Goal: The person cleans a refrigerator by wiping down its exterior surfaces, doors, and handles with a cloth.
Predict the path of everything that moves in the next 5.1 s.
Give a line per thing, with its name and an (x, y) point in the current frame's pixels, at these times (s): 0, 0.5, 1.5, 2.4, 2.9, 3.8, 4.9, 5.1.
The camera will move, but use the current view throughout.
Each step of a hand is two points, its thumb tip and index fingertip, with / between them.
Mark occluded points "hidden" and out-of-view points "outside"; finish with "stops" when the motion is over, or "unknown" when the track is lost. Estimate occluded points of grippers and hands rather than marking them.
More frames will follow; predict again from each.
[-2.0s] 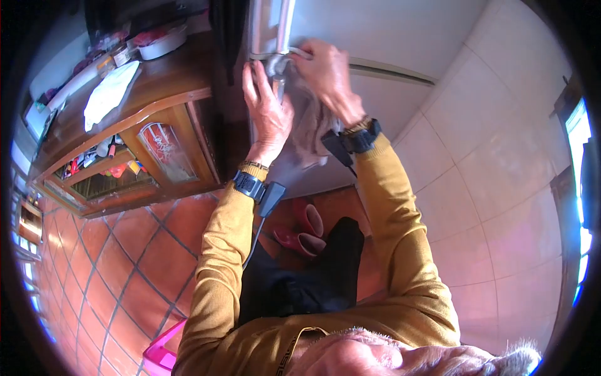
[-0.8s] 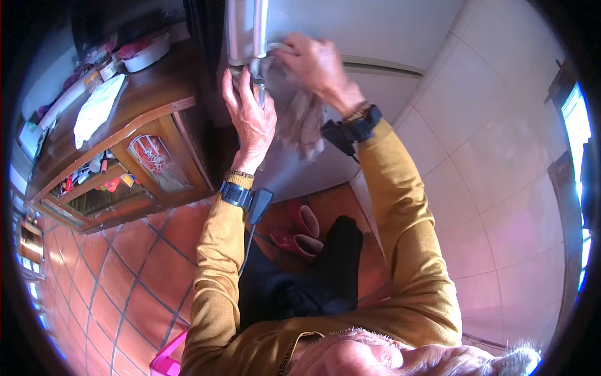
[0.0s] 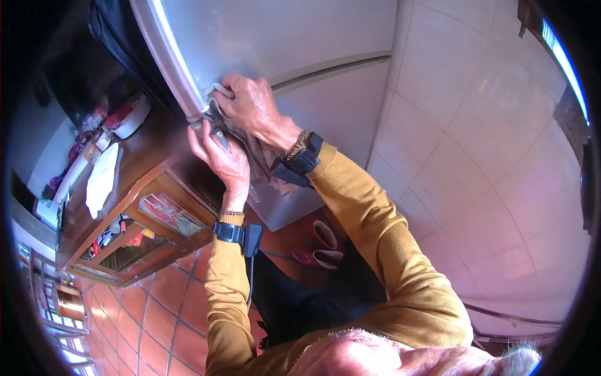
grey cleaning cloth: (255, 155) (243, 141) (227, 87) (221, 78) (225, 75) (220, 71) (235, 94) (243, 98)
right hand: (216, 93)/(224, 88) (214, 84)/(216, 80) (183, 17)/(195, 11) outside/(199, 5) outside/(202, 4) outside (188, 21)/(201, 21) (189, 13)/(200, 13)

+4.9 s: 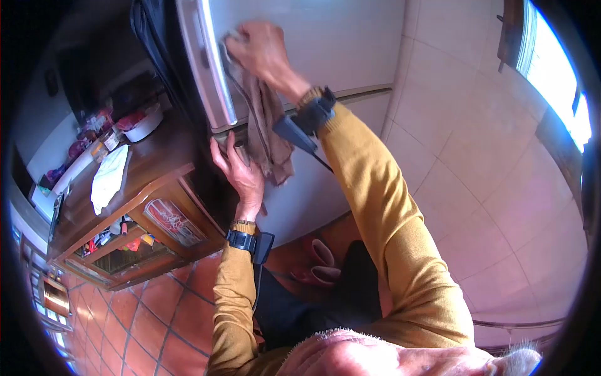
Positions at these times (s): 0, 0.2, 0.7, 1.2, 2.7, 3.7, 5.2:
grey cleaning cloth: (263, 113) (270, 117) (280, 138) (294, 118) (303, 62) (304, 50) (304, 46)
right hand: (229, 40)/(239, 42) (233, 33)/(240, 35) (241, 73)/(254, 70) (278, 55)/(285, 58) outside outside outside

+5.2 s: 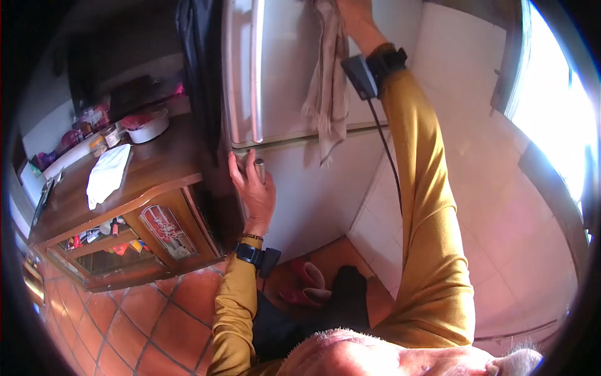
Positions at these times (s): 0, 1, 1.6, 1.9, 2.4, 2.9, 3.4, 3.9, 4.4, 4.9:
grey cleaning cloth: (328, 80) (296, 65) (284, 70) (295, 61) (285, 62) (296, 136) (290, 170) (351, 192) (274, 157) (269, 155)
right hand: outside/(327, 4) outside outside outside outside (267, 69)/(273, 70) (263, 108)/(269, 103) (364, 146)/(356, 147) (280, 158)/(287, 154) (278, 158)/(285, 155)

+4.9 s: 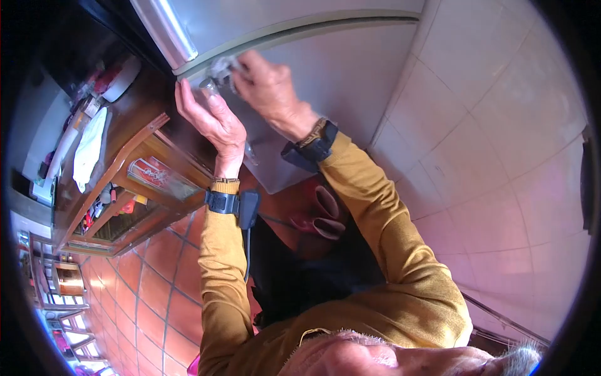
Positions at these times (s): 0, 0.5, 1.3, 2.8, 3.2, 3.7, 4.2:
grey cleaning cloth: (224, 70) (246, 129) (249, 133) (253, 126) (254, 124) (204, 72) (261, 109)
left hand: (215, 93)/(184, 79) (199, 102)/(183, 83) (216, 95)/(198, 84) (219, 94)/(208, 98) (218, 93)/(210, 101) stops
right hand: (238, 71)/(247, 65) (227, 85)/(230, 74) (222, 83)/(225, 71) (232, 75)/(237, 66) (234, 78)/(240, 70) (213, 69)/(215, 57) (210, 69)/(213, 58)

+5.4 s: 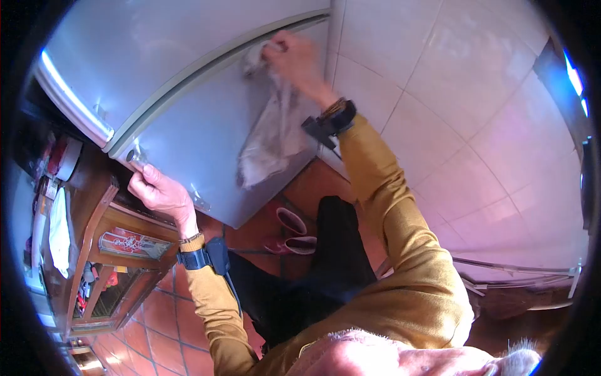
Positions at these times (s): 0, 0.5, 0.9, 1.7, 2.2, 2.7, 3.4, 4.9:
grey cleaning cloth: (270, 118) (317, 151) (217, 172) (294, 232) (307, 195) (256, 153) (242, 178) (235, 219)
right hand: (265, 50)/(273, 44) (312, 48)/(317, 46) (222, 167)/(228, 166) (297, 194)/(290, 202) (322, 175)/(307, 176) (253, 154)/(258, 142) (239, 174)/(245, 157) (238, 210)/(233, 208)

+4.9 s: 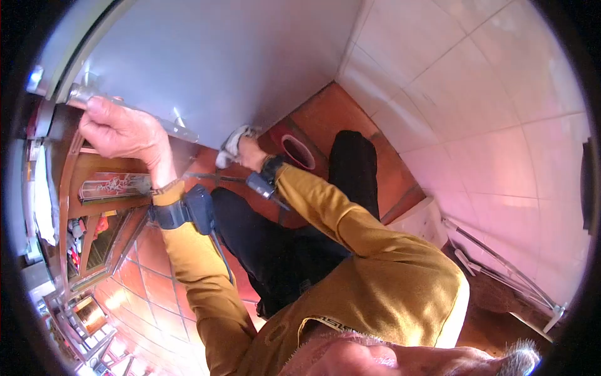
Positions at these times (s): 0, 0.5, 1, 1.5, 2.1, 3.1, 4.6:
grey cleaning cloth: (233, 146) (247, 142) (292, 112) (236, 144) (186, 80) (178, 66) (138, 200)
left hand: (92, 99)/(106, 105) (93, 98)/(108, 104) (90, 102)/(108, 106) (96, 96)/(106, 101) (100, 94)/(105, 96) (96, 95)/(102, 97) (132, 200)/(125, 184)
right hand: (237, 135)/(231, 133) (248, 137)/(252, 134) (301, 120)/(300, 114) (239, 128)/(235, 129) (185, 70)/(181, 67) (177, 85)/(170, 68) (110, 126)/(107, 86)

